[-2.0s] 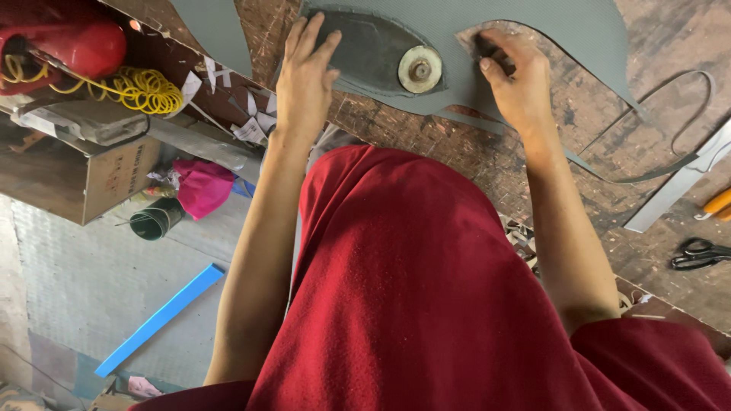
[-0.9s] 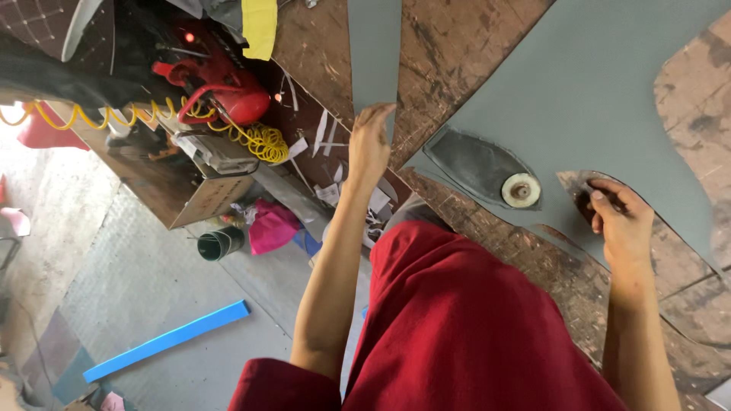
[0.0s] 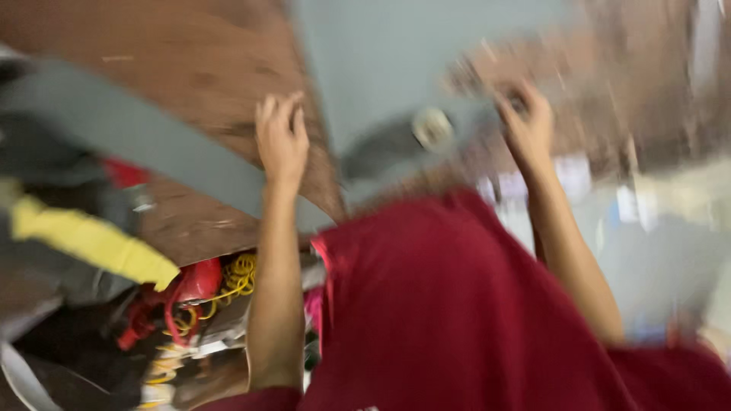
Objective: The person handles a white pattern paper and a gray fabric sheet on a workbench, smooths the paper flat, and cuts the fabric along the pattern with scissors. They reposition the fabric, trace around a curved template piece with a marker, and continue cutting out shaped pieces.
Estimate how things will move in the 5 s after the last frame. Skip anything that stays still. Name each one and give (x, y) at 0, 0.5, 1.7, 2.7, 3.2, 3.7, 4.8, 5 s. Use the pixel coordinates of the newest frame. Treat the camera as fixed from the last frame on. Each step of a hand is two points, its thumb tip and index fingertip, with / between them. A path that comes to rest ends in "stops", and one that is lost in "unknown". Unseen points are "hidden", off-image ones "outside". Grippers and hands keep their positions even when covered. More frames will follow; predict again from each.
dark oval template piece: (386, 146) (405, 152) (367, 148) stops
dark leather piece with yellow strip: (69, 217) (69, 217) (69, 217) (69, 217) (1, 196) outside outside outside
left hand: (298, 116)/(299, 101) (405, 143)/(412, 128) (503, 77)/(491, 47) (139, 182)/(91, 175) (20, 107)/outside outside unknown
right hand: (498, 103)/(499, 92) (485, 150)/(486, 139) (583, 26)/(584, 8) (440, 41)/(425, 8) (272, 120)/(244, 103) (255, 121)/(229, 104) (224, 115)/(197, 96) (226, 118)/(202, 98)

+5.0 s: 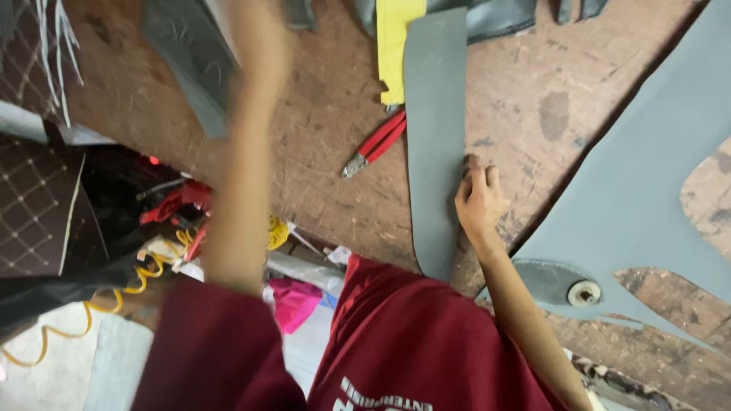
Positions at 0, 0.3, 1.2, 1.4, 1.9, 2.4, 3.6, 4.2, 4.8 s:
steel wrench: hidden hidden hidden hidden hidden outside hidden hidden (462, 219)
gray leather piece with white backing: (194, 57) (194, 57) (217, 4) (246, 33) stops
right hand: (471, 179)/(474, 157) (471, 172)/(473, 153) (483, 162)/(488, 157) (494, 151)/(501, 148) (361, 117)/(362, 107) (359, 119)/(362, 113) (332, 119)/(342, 107) (411, 181)/(421, 171) (548, 317)/(563, 317)

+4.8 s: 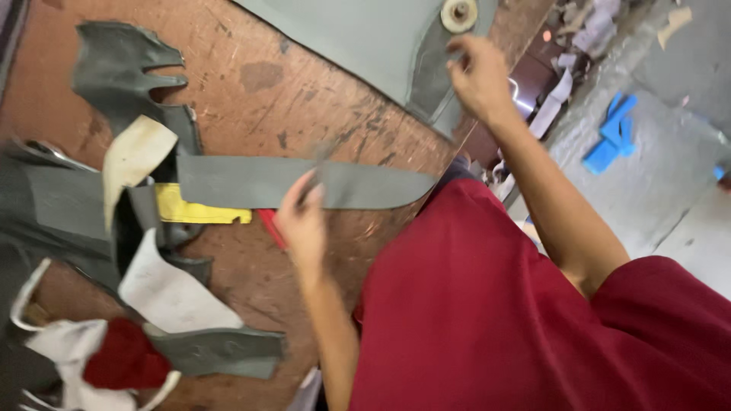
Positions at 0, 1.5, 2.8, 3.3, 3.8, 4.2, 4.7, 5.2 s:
round metal weight: (459, 14) outside stops
steel wrench: (316, 171) (445, 25) (443, 37) stops
dark oval template piece: (434, 71) (449, 39) (442, 49) (445, 43) stops
left hand: (313, 195)/(305, 180) (448, 41)/(439, 26) (428, 115)/(402, 104) (428, 117)/(408, 103) (293, 231)/(265, 252) (347, 179)/(339, 183) (633, 47)/(631, 33) (642, 17)/outside
right hand: (449, 63)/(450, 47) outside (473, 10)/outside outside outside outside outside outside

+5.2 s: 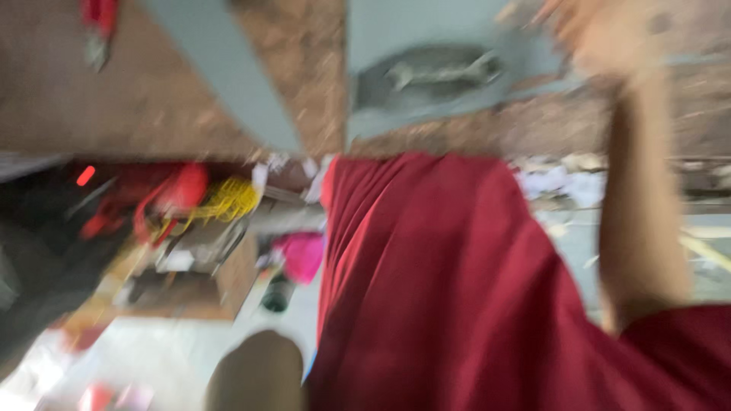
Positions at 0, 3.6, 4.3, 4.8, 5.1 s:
black scissors: hidden hidden (581, 148) (543, 143) (543, 141)
left hand: (432, 306)/(458, 280) (464, 88)/(445, 40) (458, 98)/(426, 44) stops

